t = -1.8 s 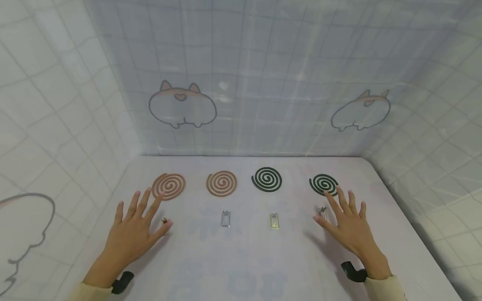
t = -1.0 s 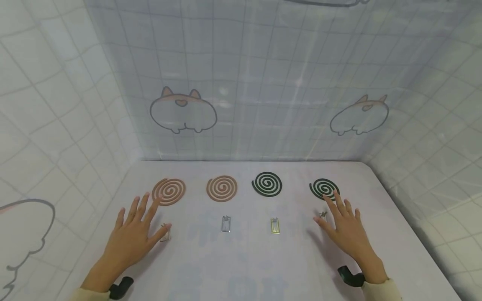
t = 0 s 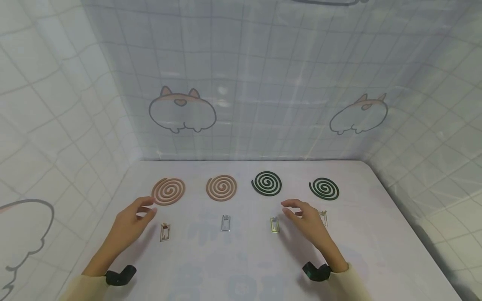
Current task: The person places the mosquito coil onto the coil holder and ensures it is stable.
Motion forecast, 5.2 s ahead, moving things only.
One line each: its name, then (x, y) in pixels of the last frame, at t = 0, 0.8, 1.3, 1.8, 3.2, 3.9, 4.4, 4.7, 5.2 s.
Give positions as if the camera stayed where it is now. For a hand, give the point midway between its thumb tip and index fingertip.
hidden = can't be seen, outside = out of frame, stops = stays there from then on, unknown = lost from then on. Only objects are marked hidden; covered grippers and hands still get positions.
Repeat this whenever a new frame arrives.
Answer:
left hand: (147, 206) (144, 200) (141, 199) (142, 195) (146, 195) (143, 194) (142, 195) (140, 195) (138, 199)
right hand: (277, 209) (230, 201) (200, 204) (183, 205) (173, 194) (167, 194) (168, 194) (166, 193) (164, 196)

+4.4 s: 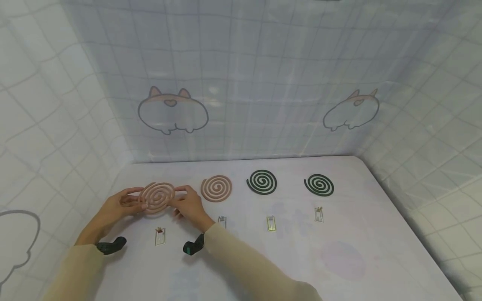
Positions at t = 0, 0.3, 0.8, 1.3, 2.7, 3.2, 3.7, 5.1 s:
brown spiral mosquito coil: (157, 197) (156, 198) (157, 201) (157, 206) (161, 220) (161, 217) (163, 218) (157, 223)
left hand: (134, 199) (132, 199) (130, 204) (132, 209) (133, 219) (147, 237) (149, 232) (132, 222)
right hand: (161, 197) (159, 197) (157, 200) (159, 203) (152, 223) (152, 220) (155, 221) (148, 225)

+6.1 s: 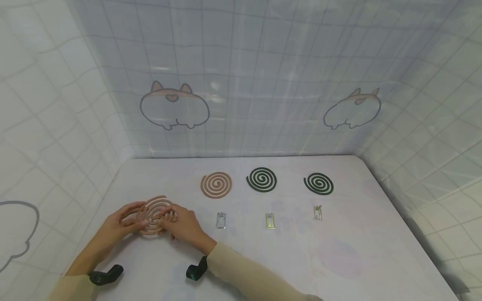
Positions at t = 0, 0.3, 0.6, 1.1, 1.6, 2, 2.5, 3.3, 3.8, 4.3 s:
left hand: (135, 213) (136, 212) (133, 209) (133, 213) (136, 211) (136, 211) (130, 211) (141, 225) (144, 224) (145, 229)

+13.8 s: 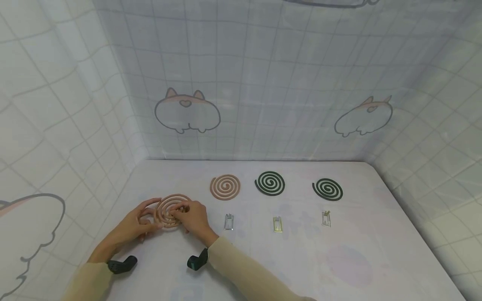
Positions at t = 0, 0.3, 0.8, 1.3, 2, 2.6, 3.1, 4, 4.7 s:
right hand: (162, 212) (162, 213) (169, 212) (167, 214) (163, 213) (163, 214) (166, 213) (173, 212) (173, 212)

